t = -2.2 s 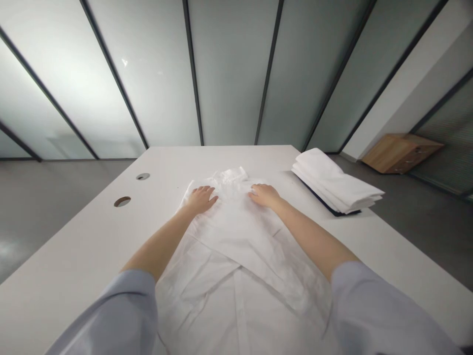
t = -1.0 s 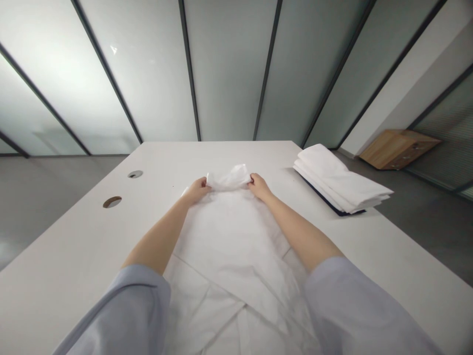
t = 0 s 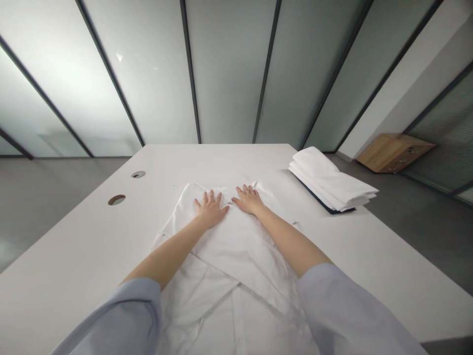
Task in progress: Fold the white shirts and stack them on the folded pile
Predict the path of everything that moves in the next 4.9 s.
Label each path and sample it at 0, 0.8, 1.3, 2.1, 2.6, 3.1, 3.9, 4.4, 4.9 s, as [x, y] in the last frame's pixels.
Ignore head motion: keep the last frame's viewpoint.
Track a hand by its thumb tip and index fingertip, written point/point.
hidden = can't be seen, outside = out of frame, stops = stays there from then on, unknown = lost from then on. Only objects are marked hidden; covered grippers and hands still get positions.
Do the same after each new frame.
white button-up shirt: [233, 266] [232, 240] [230, 221] [228, 201] [229, 199] [229, 198] [229, 193] [228, 189] [228, 186]
left hand: [228, 206]/[220, 193] [225, 208]/[218, 197] [225, 198]/[218, 188] [222, 201]/[216, 195] [214, 207]/[213, 199] [211, 206]/[207, 209] [213, 205]/[206, 207] [227, 236]/[227, 207] [222, 224]/[229, 217]
right hand: [232, 198]/[237, 188] [229, 197]/[234, 189] [234, 208]/[239, 197] [248, 208]/[249, 199] [250, 204]/[252, 197] [254, 204]/[255, 207] [247, 206]/[251, 200] [241, 213]/[240, 209] [237, 227]/[232, 219]

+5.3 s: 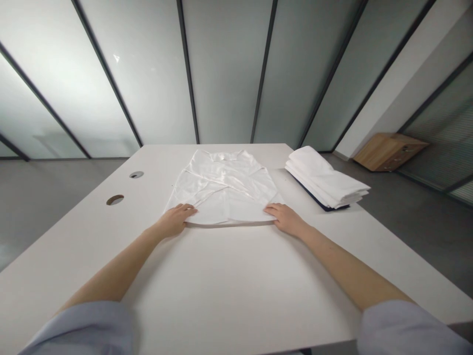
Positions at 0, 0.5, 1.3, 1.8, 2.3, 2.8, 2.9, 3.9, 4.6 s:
white button-up shirt: [224, 185] [226, 194] [226, 221] [225, 204] [228, 204] [221, 206] [221, 206] [225, 192] [225, 194]
left hand: [182, 222]/[198, 212] [163, 202]/[169, 205] [177, 201]/[179, 205] [175, 179]/[175, 181] [195, 175]/[192, 169] [198, 186]/[189, 181] [194, 186]/[184, 181] [222, 195]/[216, 188] [197, 202]/[191, 191]
right hand: [276, 219]/[261, 212] [292, 199]/[286, 203] [277, 200]/[274, 204] [271, 174]/[270, 175] [255, 174]/[261, 167] [245, 186]/[252, 180] [247, 185]/[254, 180] [225, 196]/[228, 192] [261, 199]/[267, 191]

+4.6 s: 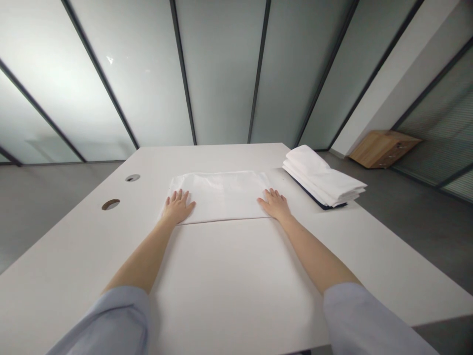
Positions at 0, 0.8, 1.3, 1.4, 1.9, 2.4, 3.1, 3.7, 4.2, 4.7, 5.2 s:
white button-up shirt: [223, 195] [216, 194] [225, 213] [225, 214] [226, 215] [229, 214] [230, 216] [227, 212] [230, 212] [231, 158] [227, 192]
left hand: [195, 204]/[189, 193] [232, 210]/[218, 210] [200, 191]/[191, 190] [200, 194]/[188, 195] [206, 191]/[202, 188] [196, 190]/[194, 187] [208, 202]/[210, 192] [201, 201]/[204, 192] [198, 190]/[198, 187] [197, 162]/[199, 152] [197, 211]/[203, 199]
right hand: [260, 199]/[265, 191] [245, 198]/[247, 190] [250, 198]/[249, 192] [250, 198]/[249, 195] [250, 193]/[250, 192] [256, 193]/[255, 186] [253, 197]/[248, 190] [254, 200]/[249, 192] [263, 183]/[261, 181] [267, 163]/[262, 154] [258, 210]/[249, 200]

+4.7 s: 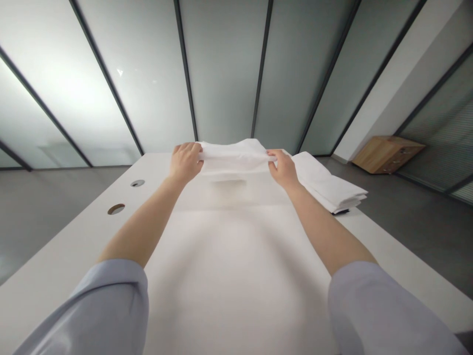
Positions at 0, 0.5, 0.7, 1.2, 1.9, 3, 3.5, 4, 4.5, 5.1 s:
white button-up shirt: [234, 160] [230, 194] [230, 193] [229, 191] [231, 191] [229, 198] [229, 197] [230, 201] [229, 202] [227, 205]
left hand: [200, 162]/[202, 153] [200, 212]/[206, 201] [199, 212]/[205, 202] [192, 203]/[192, 200] [192, 199]/[195, 199] [205, 211]/[207, 202] [201, 207]/[204, 202] [199, 195]/[198, 205] [200, 199]/[198, 189] [210, 203]/[204, 194]
right hand: [270, 165]/[265, 155] [261, 213]/[252, 203] [260, 214]/[252, 203] [261, 210]/[252, 201] [262, 209]/[253, 200] [261, 215]/[254, 199] [260, 209]/[254, 203] [258, 198]/[259, 202] [259, 197]/[259, 188] [243, 204]/[247, 201]

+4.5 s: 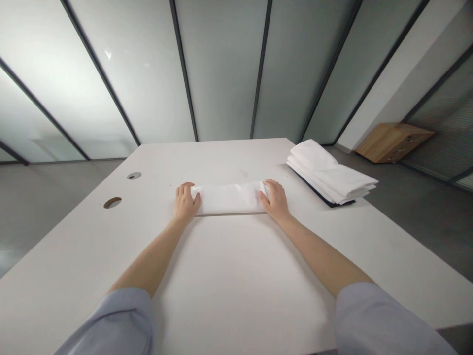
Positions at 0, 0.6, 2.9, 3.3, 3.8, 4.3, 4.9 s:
white button-up shirt: [229, 198] [227, 200] [325, 162] [334, 160] stops
left hand: [198, 195]/[196, 185] [209, 199]/[203, 190] [183, 188]/[189, 192] [190, 190]/[192, 192] [209, 205]/[200, 194] [210, 205]/[200, 193] unknown
right hand: [259, 193]/[260, 183] [243, 199]/[247, 196] [329, 161]/[340, 161] [312, 163]/[314, 154] [245, 201]/[249, 190] stops

